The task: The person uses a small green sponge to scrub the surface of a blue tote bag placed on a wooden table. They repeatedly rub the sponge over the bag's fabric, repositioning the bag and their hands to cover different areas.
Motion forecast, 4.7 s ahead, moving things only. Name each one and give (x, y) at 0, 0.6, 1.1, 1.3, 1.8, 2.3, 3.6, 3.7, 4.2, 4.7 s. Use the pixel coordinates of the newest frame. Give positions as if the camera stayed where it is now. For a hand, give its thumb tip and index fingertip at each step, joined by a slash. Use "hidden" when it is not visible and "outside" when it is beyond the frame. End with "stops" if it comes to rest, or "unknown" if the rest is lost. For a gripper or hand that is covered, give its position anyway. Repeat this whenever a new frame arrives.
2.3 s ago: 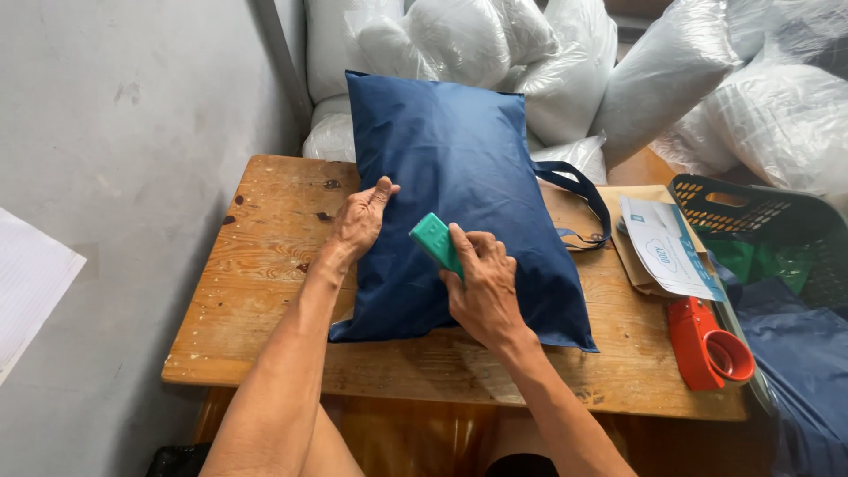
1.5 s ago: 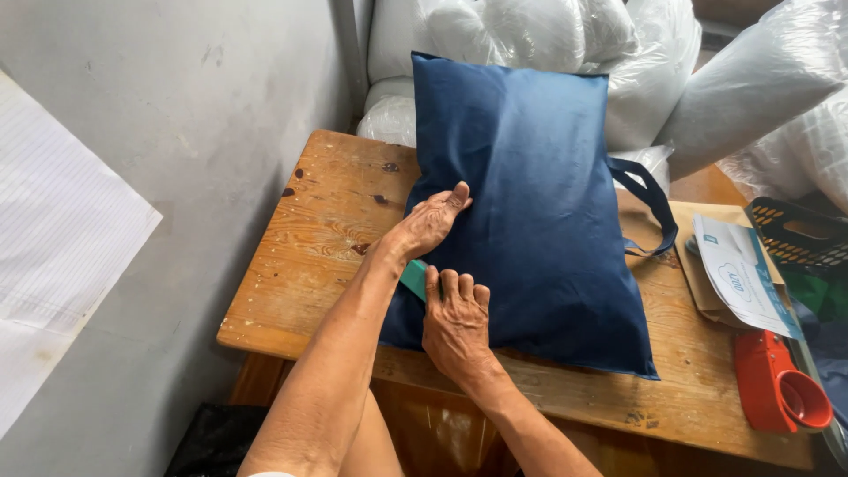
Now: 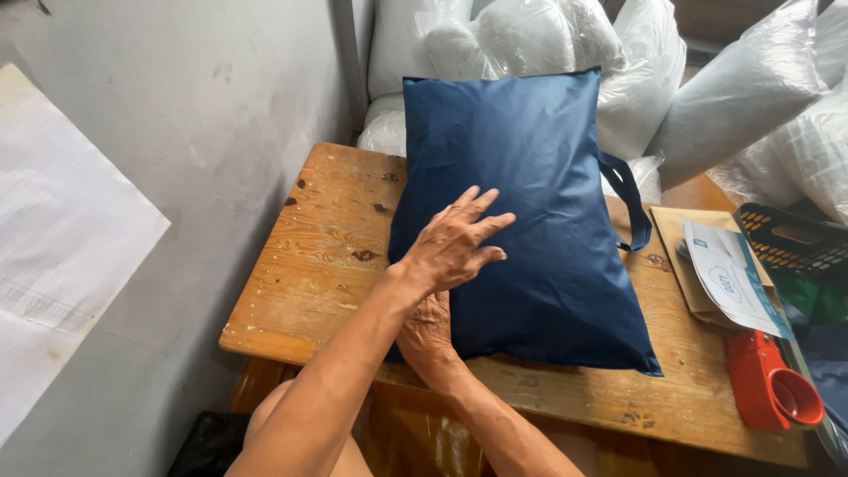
green scrub brush: hidden hidden (432, 334) (415, 370) (439, 345) (465, 317) (520, 332) (516, 344) (560, 323) (555, 360)
left hand: (502, 252)/(514, 215) (500, 285)/(520, 232) (492, 287)/(518, 235) (495, 288)/(520, 236) (494, 288)/(519, 235) (498, 287)/(524, 234) (536, 266)/(524, 240) (558, 274)/(536, 236) (570, 285)/(573, 223) (568, 288)/(577, 228)
right hand: (391, 285)/(412, 260) (398, 382)/(387, 380) (441, 343)/(435, 316) (426, 383)/(419, 353) (402, 362)/(397, 350) (475, 332)/(475, 299) (521, 347)/(523, 322) (521, 360)/(520, 335) (572, 339)/(567, 307) (562, 376)/(556, 344)

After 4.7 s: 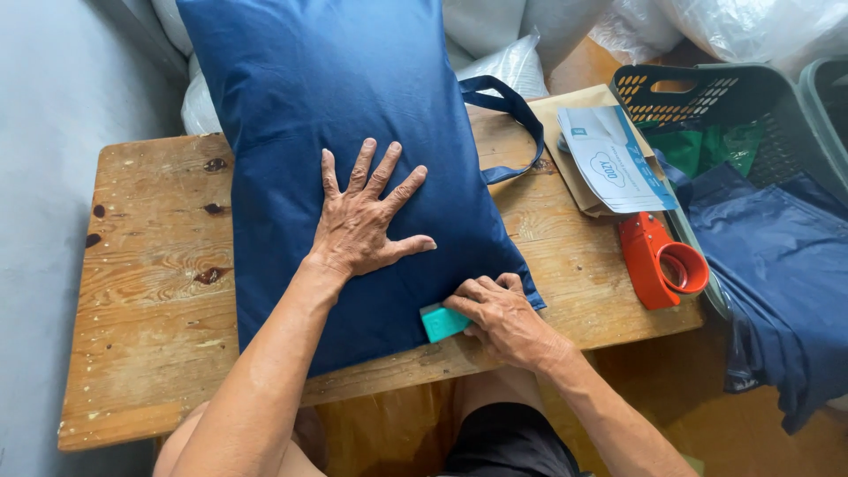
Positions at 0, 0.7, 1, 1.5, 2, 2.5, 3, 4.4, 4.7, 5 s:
green scrub brush: (448, 321) (483, 310) (508, 348) (482, 259) (519, 285) (555, 270) (496, 236) (565, 298) (558, 332) (496, 287)
right hand: (460, 334)/(444, 304) (502, 323)/(482, 298) (527, 368)/(509, 340) (472, 276)/(499, 225) (511, 301)/(535, 258) (550, 281)/(571, 242) (485, 248)/(497, 209) (551, 323)/(554, 286) (576, 347)/(560, 330) (511, 284)/(495, 259)

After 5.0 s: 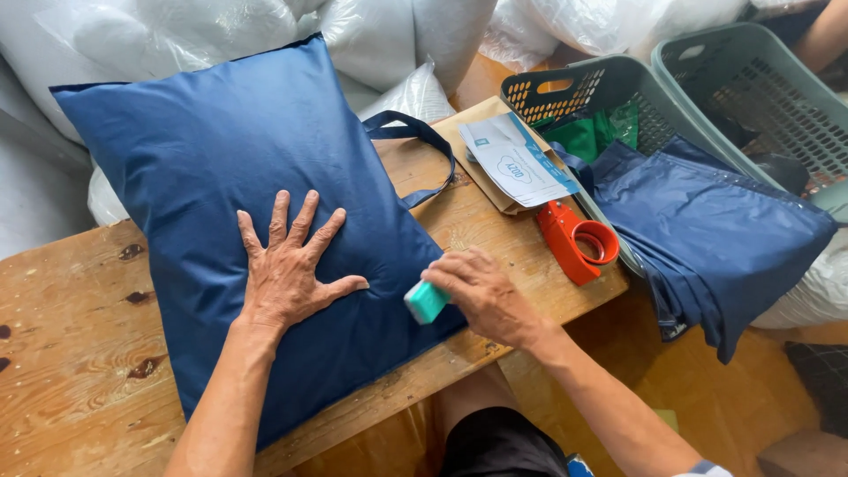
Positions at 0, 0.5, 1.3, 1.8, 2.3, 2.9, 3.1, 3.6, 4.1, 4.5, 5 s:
green scrub brush: (429, 299) (475, 351) (407, 327) (372, 332) (357, 346) (355, 419) (308, 335) (309, 373) (308, 447) (252, 383) outside
left hand: (363, 282)/(344, 213) (363, 281)/(342, 212) (361, 271)/(346, 213) (359, 269)/(340, 213) (351, 260)/(342, 214) (304, 303)/(271, 213) (304, 305)/(274, 216) (300, 309)/(272, 218) (285, 309)/(265, 221) (282, 313)/(263, 224) (288, 305)/(263, 221)
right hand: (442, 294)/(422, 274) (482, 351)/(453, 349) (424, 333)/(403, 313) (391, 345)/(370, 314) (369, 360)/(354, 337) (375, 425)/(337, 407) (322, 354)/(302, 320) (320, 389)/(302, 365) (330, 458)/(294, 434) (271, 394)/(247, 369) outside

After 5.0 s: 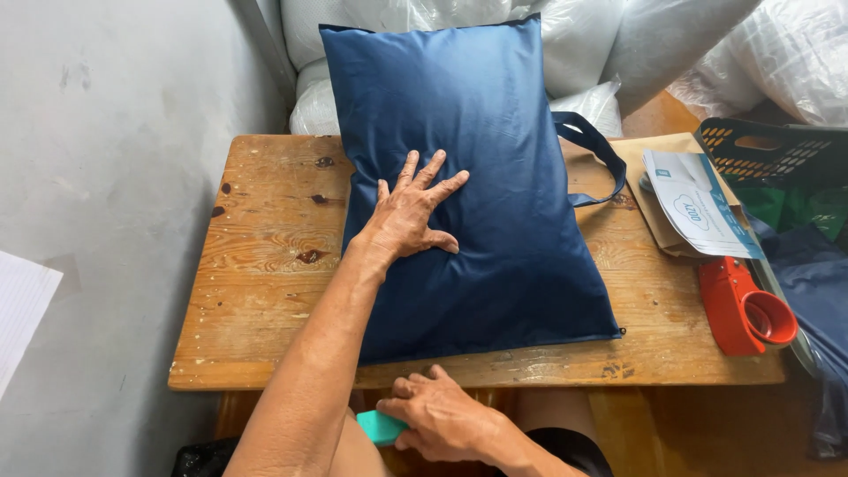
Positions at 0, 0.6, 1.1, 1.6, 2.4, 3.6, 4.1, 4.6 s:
green scrub brush: (383, 425) (366, 352) hidden hidden (425, 353) (518, 308) stops
left hand: (456, 252)/(466, 173) (453, 254)/(462, 174) (458, 256)/(467, 173) (454, 258)/(462, 174) (424, 232)/(421, 195) (420, 279)/(437, 260) (420, 273)/(418, 253) (424, 284)/(417, 260)
right hand: (400, 445)/(379, 406) (369, 364)/(365, 331) (369, 283)/(369, 287) (358, 342)/(352, 357) (424, 374)/(430, 336) (507, 322)/(539, 291) stops

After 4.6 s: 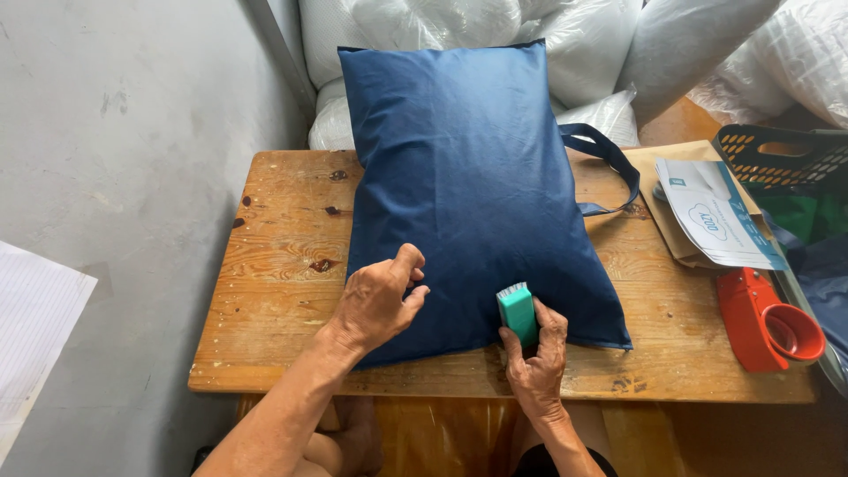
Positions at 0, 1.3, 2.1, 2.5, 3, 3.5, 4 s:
green scrub brush: (518, 317) (516, 313) (520, 314) (519, 316) (554, 302) (509, 306) (435, 293)
stuffed blue tote bag: (466, 199) (466, 199) (466, 199) (466, 199) (471, 211) (458, 228) (463, 224)
left hand: (425, 291)/(418, 268) (458, 456)/(447, 462) outside/(517, 463) (361, 292)/(333, 290) (427, 370)/(412, 386) (459, 380)/(471, 391) (330, 250)/(341, 260)
right hand: (505, 331)/(535, 299) (504, 329)/(530, 299) (507, 327)/(532, 300) (505, 330)/(530, 301) (544, 316)/(575, 288) (509, 326)/(529, 289) (440, 309)/(445, 278)

